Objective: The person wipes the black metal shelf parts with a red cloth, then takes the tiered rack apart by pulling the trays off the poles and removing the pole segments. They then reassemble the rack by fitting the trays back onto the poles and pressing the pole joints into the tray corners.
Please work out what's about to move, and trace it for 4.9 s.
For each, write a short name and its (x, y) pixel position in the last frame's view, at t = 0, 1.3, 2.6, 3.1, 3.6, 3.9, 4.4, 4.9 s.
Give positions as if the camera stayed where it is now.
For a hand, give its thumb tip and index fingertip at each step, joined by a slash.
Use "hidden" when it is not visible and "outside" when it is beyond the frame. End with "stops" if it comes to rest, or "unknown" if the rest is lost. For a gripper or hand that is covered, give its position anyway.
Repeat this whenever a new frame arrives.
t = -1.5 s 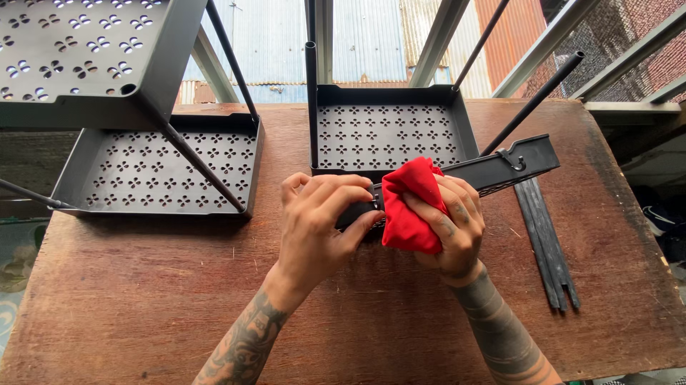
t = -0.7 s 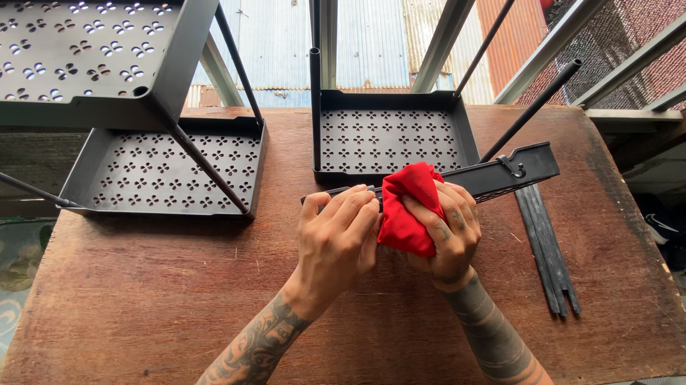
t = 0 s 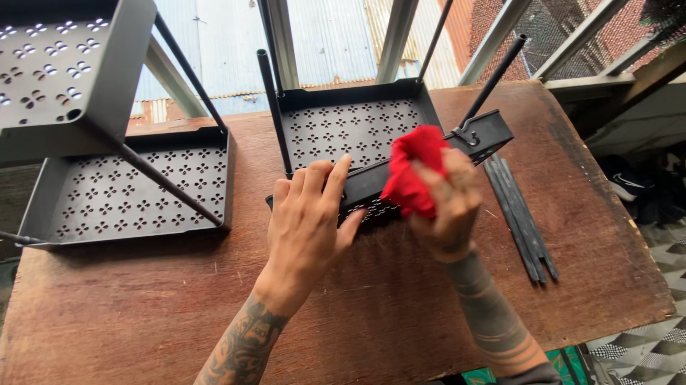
red cloth: (414, 171) (508, 139) (484, 107) (374, 175) (381, 158) (450, 105) (435, 132) (261, 198)
black perforated tray with hooks: (386, 182) (396, 191) (421, 173) (375, 224) (391, 219) (377, 217) (381, 222) (411, 196)
left hand: (361, 213)/(343, 158) (435, 191)/(433, 148) (355, 202)/(342, 161) (337, 231)/(299, 148) (337, 210)/(314, 147) (334, 207)/(296, 136) (339, 215)/(307, 146) (330, 220)/(313, 173)
right hand: (410, 189)/(416, 157) (497, 166)/(504, 129) (458, 128)/(481, 82) (363, 197)/(368, 150) (379, 180)/(386, 140) (450, 106)/(445, 85) (430, 132)/(434, 106) (272, 226)/(278, 179)

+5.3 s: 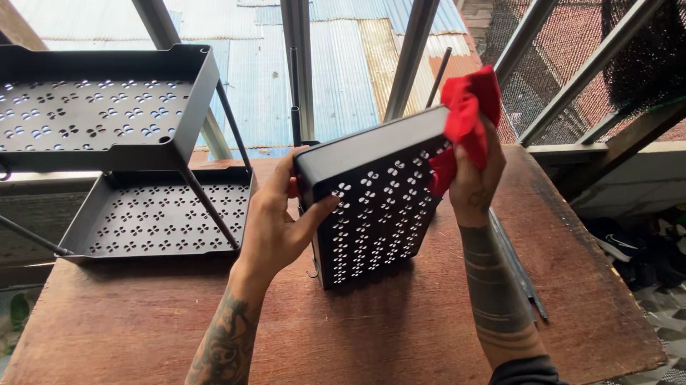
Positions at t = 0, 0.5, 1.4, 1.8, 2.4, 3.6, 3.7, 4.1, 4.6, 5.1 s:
red cloth: (467, 120) (458, 120) (351, 207) (364, 191) (479, 159) (325, 251) (371, 213) (371, 166) (440, 171) (362, 268)
black perforated tray with hooks: (377, 203) (379, 184) (401, 217) (387, 216) (381, 222) (381, 211) (372, 215) (367, 226) (363, 228) (373, 222)
left hand: (337, 198)/(313, 147) (314, 206)/(289, 161) (325, 244)/(315, 209) (320, 241)/(309, 206) (319, 240)/(312, 205) (294, 222)/(291, 217) (290, 223)/(290, 221) (285, 220)/(288, 222) (276, 226)/(284, 229) (279, 226)/(282, 226)
right hand: (461, 149)/(473, 120) (442, 134)/(444, 127) (369, 230)/(356, 200) (360, 211)/(370, 185) (478, 178)/(476, 162) (333, 278)/(322, 256) (370, 227)/(364, 208) (363, 195)/(352, 177) (425, 197)/(420, 178) (379, 286)/(379, 283)

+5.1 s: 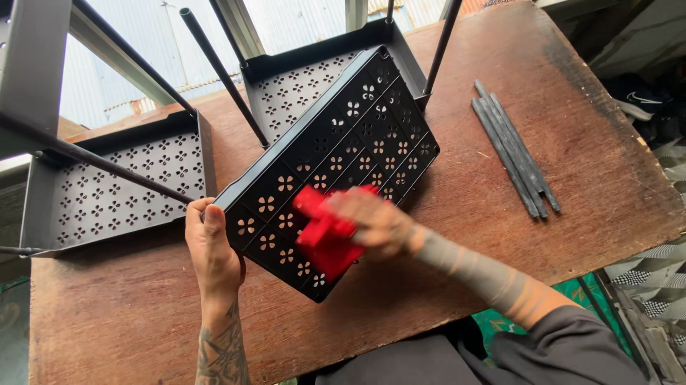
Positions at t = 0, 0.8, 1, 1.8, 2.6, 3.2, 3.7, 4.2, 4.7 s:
red cloth: (330, 230) (409, 139) (447, 118) (527, 169) stops
black perforated tray with hooks: (330, 176) (319, 185) (326, 185) (383, 197) (326, 141) (423, 56) (327, 121) (346, 126) outside
left hand: (208, 213)/(223, 207) (201, 209)/(217, 207) (214, 212)/(219, 203) (315, 239)/(287, 203) (277, 241)/(79, 172) (323, 188)/(280, 126) (346, 155)/(333, 81) (366, 146)/(383, 80) (265, 117)/(254, 105)
right hand: (357, 240)/(356, 238) (411, 176)/(400, 141) (456, 147)/(453, 112) (552, 121)/(571, 85) (440, 83)/(463, 12) (597, 13)/outside (441, 166)/outside (401, 146)/(381, 59) outside

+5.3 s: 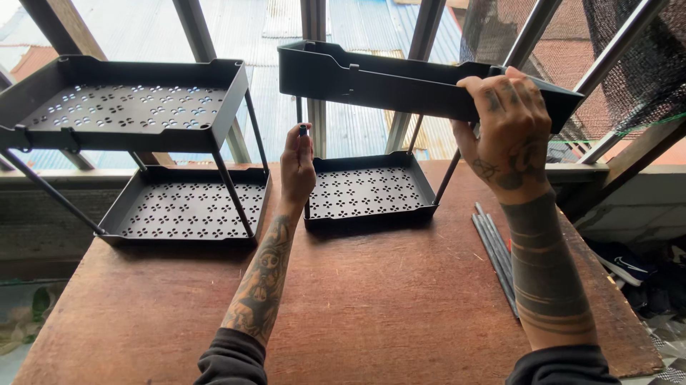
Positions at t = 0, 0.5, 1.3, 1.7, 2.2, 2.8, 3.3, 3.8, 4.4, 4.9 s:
black perforated tray with hooks: (423, 88) (420, 93) (422, 108) (419, 106) (418, 110) (414, 115) (409, 119) (410, 122) (411, 126) (403, 131)
black perforated base tray with four poles: (370, 192) (366, 223) stops
left hand: (306, 139)/(311, 128) (300, 192)/(308, 178) (306, 195)/(317, 184) (304, 191)/(316, 180) (301, 191)/(314, 180) (300, 190)/(313, 179) (294, 191)/(308, 184) (292, 196)/(306, 188) (293, 196)/(305, 185) (315, 202)/(276, 188)
right hand: (453, 107)/(466, 88) (456, 116)/(466, 100) (461, 139)/(471, 121) (463, 141)/(473, 125) (469, 141)/(477, 127) (471, 149)/(477, 132) (458, 166)/(463, 156) (453, 170)/(460, 163) (450, 172)/(456, 165) (449, 190)/(472, 146)

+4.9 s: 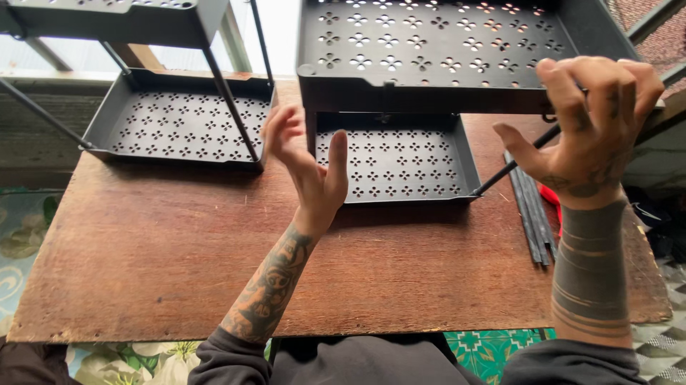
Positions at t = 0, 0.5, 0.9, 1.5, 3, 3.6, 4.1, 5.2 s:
black perforated tray with hooks: (450, 48) (429, 53) (429, 53) (432, 51) (442, 63) (420, 65) (418, 70) (447, 61)
left hand: (342, 132)/(295, 111) (454, 188)/(455, 157) (424, 196)/(437, 189) (440, 199)/(432, 195) (338, 130)/(344, 127) (361, 156)/(365, 138) (360, 157)/(364, 140) (355, 147)/(327, 101)
right hand: (503, 127)/(548, 70) (564, 146)/(617, 112) (484, 142)/(475, 139) (470, 158)/(473, 152) (397, 201)/(399, 200) (365, 134)/(361, 91) (369, 137)/(362, 101) (396, 146)/(407, 86)

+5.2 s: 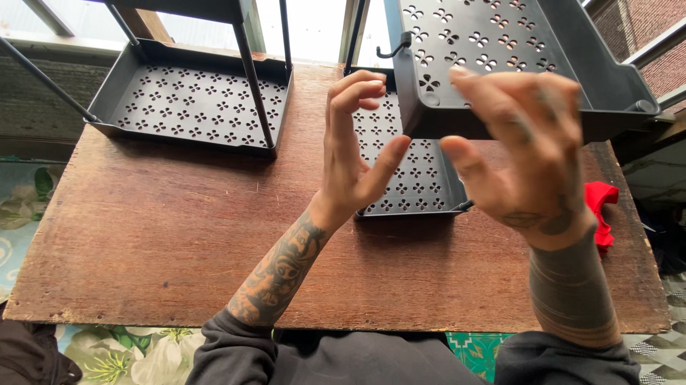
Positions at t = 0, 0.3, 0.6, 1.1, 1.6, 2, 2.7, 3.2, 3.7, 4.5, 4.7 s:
black perforated tray with hooks: (504, 53) (504, 53) (487, 60) (471, 67) (473, 71) (474, 69) (474, 67) (505, 62) (492, 59) (504, 43) (497, 37)
black perforated base tray with four poles: (405, 155) (405, 155) (405, 155) (405, 155) (405, 155) (405, 155) (405, 155) (405, 155) (407, 174) (401, 159) (417, 147)
left hand: (404, 138)/(380, 89) (500, 151)/(508, 100) (564, 127)/(636, 81) (546, 116)/(631, 80) (559, 122)/(630, 83) (557, 121)/(634, 82) (564, 130)/(638, 90) (490, 80)/(481, 43) (436, 96)/(408, 104) (466, 145)/(478, 96) (400, 80)/(396, 27)
right hand: (452, 140)/(471, 79) outside (580, 150)/(620, 108) (552, 132)/(582, 108) (557, 135)/(580, 109) (572, 137)/(560, 122) (576, 147)/(625, 101) (585, 119)/(612, 93) (586, 116)/(612, 98) (467, 151)/(519, 112) (543, 125)/(581, 105)

